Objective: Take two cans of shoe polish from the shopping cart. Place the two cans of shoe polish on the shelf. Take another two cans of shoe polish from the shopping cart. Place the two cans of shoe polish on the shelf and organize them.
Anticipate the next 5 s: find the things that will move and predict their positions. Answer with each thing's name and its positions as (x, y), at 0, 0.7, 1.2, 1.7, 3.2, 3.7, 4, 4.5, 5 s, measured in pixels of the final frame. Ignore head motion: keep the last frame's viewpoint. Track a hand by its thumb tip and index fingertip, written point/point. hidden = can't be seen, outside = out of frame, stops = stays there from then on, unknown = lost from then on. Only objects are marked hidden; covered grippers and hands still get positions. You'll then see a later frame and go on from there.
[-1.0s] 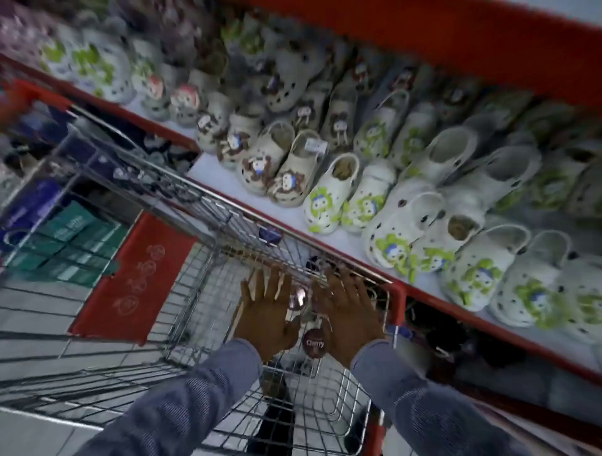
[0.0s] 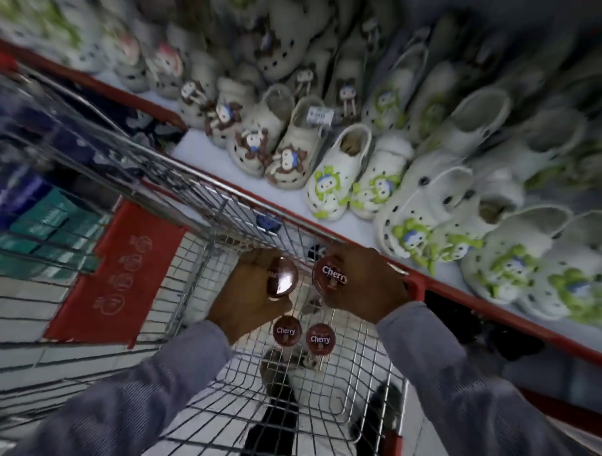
round red Cherry shoe polish tin: (281, 276) hidden outside outside hidden hidden outside stops
round red Cherry shoe polish tin: (331, 275) hidden outside outside hidden hidden outside stops
round red Cherry shoe polish tin: (287, 331) (287, 331) (287, 331) (287, 331) (287, 331) (292, 321) (291, 293) hidden outside
round red Cherry shoe polish tin: (320, 339) (320, 339) (320, 339) (320, 339) (320, 339) (318, 323) (374, 274) hidden outside

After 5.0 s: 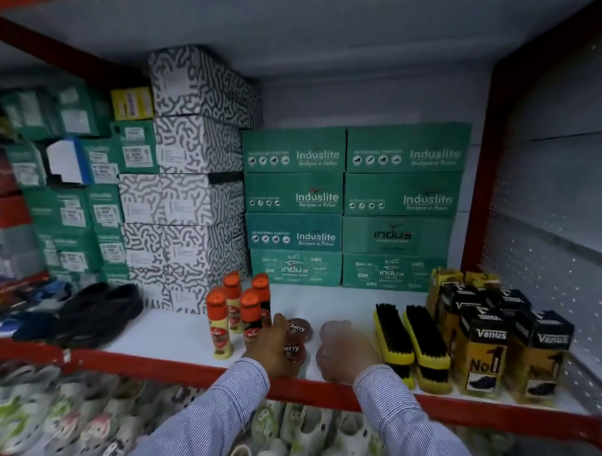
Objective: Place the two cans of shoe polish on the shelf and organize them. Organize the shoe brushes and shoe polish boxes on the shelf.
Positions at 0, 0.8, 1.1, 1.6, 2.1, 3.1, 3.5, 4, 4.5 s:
left hand: (297, 367)/(285, 329) (308, 325)/(300, 326) (310, 329)/(298, 326) (313, 331)/(303, 325) (308, 357)/(313, 354) (312, 358)/(306, 356) (311, 356)/(303, 349) (383, 350)/(386, 318) (390, 360)/(404, 333)
right hand: (319, 363)/(335, 329) (330, 332)/(326, 329) (330, 332)/(327, 329) (324, 330)/(324, 328) (323, 360)/(325, 354) (317, 357)/(321, 356) (318, 358)/(322, 354) (425, 338)/(407, 331) (436, 359)/(422, 343)

